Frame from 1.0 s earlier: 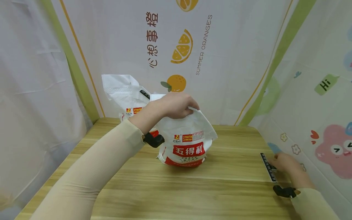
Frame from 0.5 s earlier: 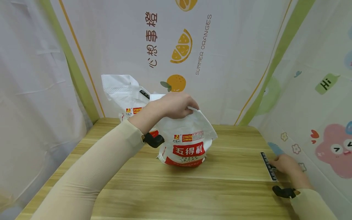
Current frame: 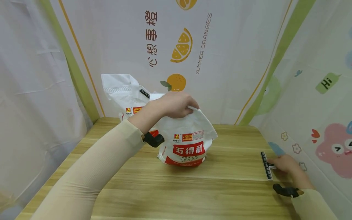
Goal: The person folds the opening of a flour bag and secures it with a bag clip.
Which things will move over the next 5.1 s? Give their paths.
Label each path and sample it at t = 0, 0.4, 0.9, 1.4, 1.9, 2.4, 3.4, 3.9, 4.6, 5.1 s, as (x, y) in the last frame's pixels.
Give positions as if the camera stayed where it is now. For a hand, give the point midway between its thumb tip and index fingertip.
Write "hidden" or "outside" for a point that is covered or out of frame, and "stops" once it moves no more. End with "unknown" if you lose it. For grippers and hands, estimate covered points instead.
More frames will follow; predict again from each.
black and white bag clip: (267, 166) (261, 159) (254, 143) (253, 134) (250, 131) (242, 123) (214, 115) (206, 120) stops
left hand: (193, 111) (193, 111) (193, 111) (193, 111) (193, 111) (193, 111) (192, 112) (186, 108) stops
right hand: (269, 162) (264, 155) (256, 143) (255, 133) (254, 130) (245, 122) (217, 114) (209, 118) (205, 119) (206, 118)

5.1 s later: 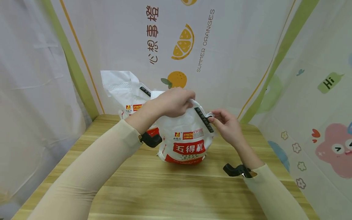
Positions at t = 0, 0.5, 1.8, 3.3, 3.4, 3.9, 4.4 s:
left hand: (189, 105) (194, 102) (154, 94) (160, 134) (161, 135) (173, 146) unknown
right hand: (207, 116) (212, 130) (214, 133) (213, 135) (211, 135) (196, 148) unknown

